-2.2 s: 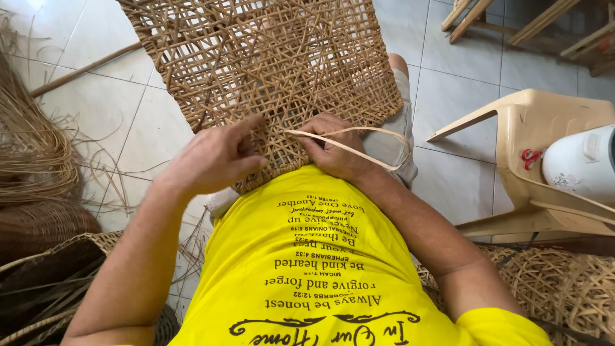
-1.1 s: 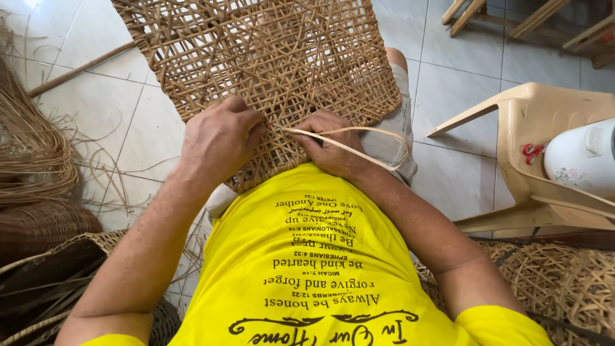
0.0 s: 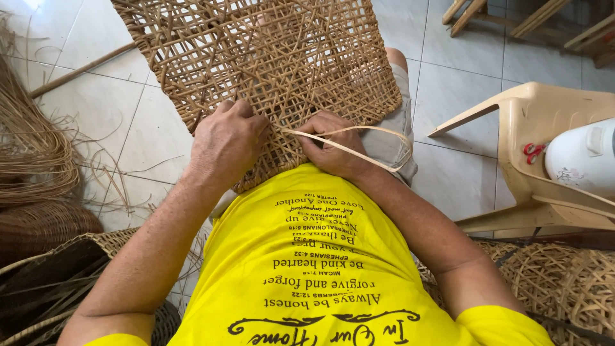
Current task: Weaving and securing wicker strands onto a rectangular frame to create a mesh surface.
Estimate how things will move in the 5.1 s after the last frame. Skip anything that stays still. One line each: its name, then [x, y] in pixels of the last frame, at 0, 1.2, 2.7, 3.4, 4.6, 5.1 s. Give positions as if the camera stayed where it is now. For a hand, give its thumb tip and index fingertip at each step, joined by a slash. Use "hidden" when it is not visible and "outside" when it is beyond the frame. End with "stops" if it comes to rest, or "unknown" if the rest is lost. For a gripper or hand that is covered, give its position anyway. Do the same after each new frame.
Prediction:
long pale wicker strand: [396, 168] [394, 172] [395, 173] [388, 171] [377, 183] [376, 178]
left hand: [264, 131]/[257, 131] [263, 139]/[263, 128] [252, 114]/[254, 116] [255, 113]/[247, 117] [249, 110]/[244, 114] [253, 119]/[247, 123]
right hand: [300, 138]/[297, 137] [298, 139]/[295, 138] [298, 137]/[296, 139] [290, 136]/[289, 136] [286, 132]/[285, 130] [282, 133]/[279, 134]

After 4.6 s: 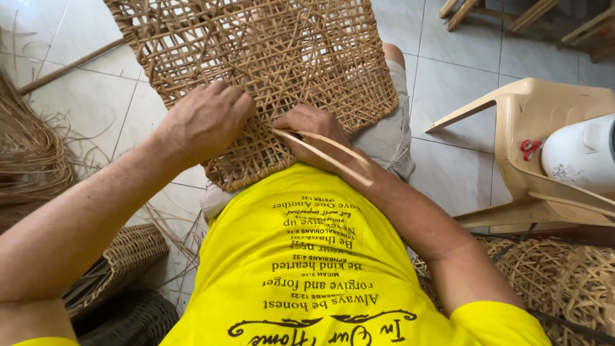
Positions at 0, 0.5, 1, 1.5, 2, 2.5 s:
square woven wicker panel: [257, 46] [250, 51] [249, 53] [249, 51] stops
long pale wicker strand: [370, 181] [369, 176] [322, 155] [192, 85] [163, 76] [174, 83]
left hand: [239, 110]/[234, 114] [244, 119]/[238, 123] [184, 64]/[188, 67] [80, 10]/outside [230, 133]/[228, 136] [269, 139]/[270, 128]
right hand: [277, 131]/[276, 130] [273, 133]/[270, 134] [270, 132]/[269, 129] [273, 131]/[271, 130] [275, 117]/[269, 115] [275, 116]/[268, 107]

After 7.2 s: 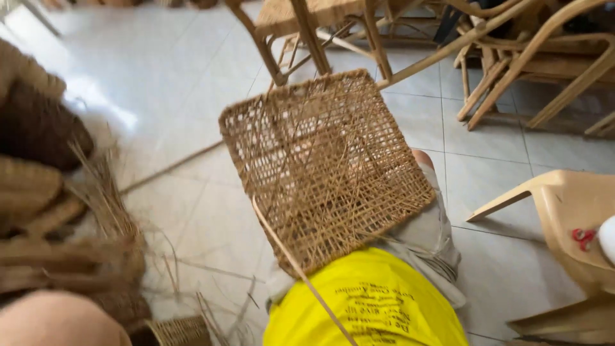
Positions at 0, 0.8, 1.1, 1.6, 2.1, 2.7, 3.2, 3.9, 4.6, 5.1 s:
square woven wicker panel: [322, 168] [322, 168] [322, 168] [322, 168] [309, 197] [304, 189] [302, 188] [306, 191] [297, 190] [297, 190]
long pale wicker strand: [303, 276] [303, 276] [303, 276] [332, 256] [216, 230] [262, 291] [257, 303] [186, 187] [245, 197] [283, 203]

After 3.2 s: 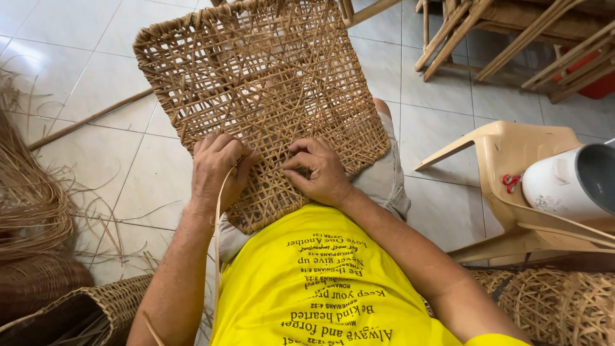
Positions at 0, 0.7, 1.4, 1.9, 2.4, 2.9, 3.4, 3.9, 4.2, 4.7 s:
long pale wicker strand: [217, 235] [109, 99] [192, 116] [241, 127] [370, 168] [379, 164] [389, 153] [377, 176] [385, 178] [365, 199]
left hand: [257, 154]/[247, 155] [69, 84]/[57, 87] unknown
right hand: [286, 172]/[286, 167] [285, 151]/[277, 148] [222, 147]/[195, 133] [249, 140]/[229, 107] [274, 132]/[268, 123] [285, 120]/[272, 111] [296, 117]/[281, 110] [295, 118]/[280, 110] [312, 113]/[293, 115] [280, 148]/[273, 151]

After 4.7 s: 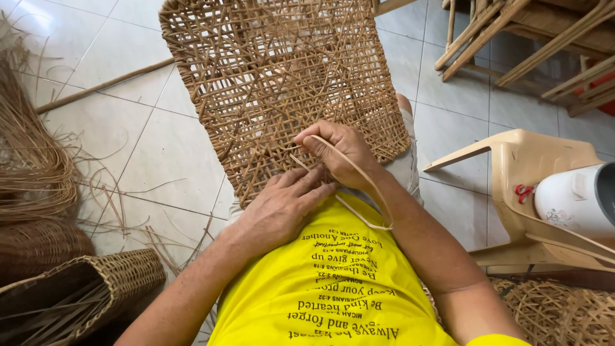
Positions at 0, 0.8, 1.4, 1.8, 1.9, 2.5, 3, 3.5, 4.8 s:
long pale wicker strand: [382, 200] [384, 192] [389, 183] [385, 188] [382, 191] [371, 198] [372, 219] [361, 227] [360, 222]
left hand: [320, 207]/[331, 188] [322, 207]/[333, 198] [323, 209]/[334, 199] [322, 209]/[335, 200] [323, 209]/[335, 201] [322, 207]/[336, 200] [317, 210]/[332, 204] [301, 230]/[315, 214] [265, 149]/[271, 136]
right hand: [305, 140]/[297, 142] [312, 133]/[303, 136] [325, 117]/[313, 119] [314, 128]/[305, 132] [310, 134]/[301, 137] [298, 129]/[291, 135] [302, 161]/[295, 159] [296, 177]/[299, 176] [304, 172]/[304, 174]

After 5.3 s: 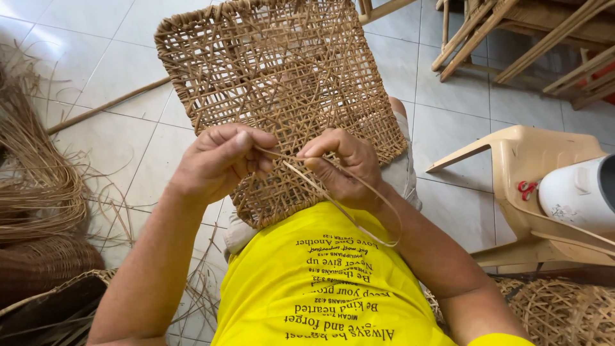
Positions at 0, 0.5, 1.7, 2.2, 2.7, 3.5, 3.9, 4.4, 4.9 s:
square woven wicker panel: [280, 106] [280, 106] [280, 106] [272, 91] [268, 88] [269, 92] [269, 91] [270, 95] [271, 99]
long pale wicker strand: [396, 216] [410, 198] [409, 196] [407, 193] [368, 193] [361, 206] [355, 220] [351, 222] [343, 220]
left hand: [241, 136]/[269, 139] [243, 120]/[268, 124] [260, 132]/[273, 130] [257, 188]/[256, 164] [277, 194]/[288, 170] [289, 203]/[294, 196] [290, 207]/[298, 200] [269, 202]/[273, 197] [256, 156]/[259, 149]
right hand: [305, 160]/[306, 159] [313, 144]/[314, 142] [315, 141]/[314, 128] [324, 131]/[321, 125] [297, 141]/[295, 140] [282, 147]/[281, 148] [284, 168]/[283, 167] [282, 169]/[285, 170] [283, 169]/[287, 172]

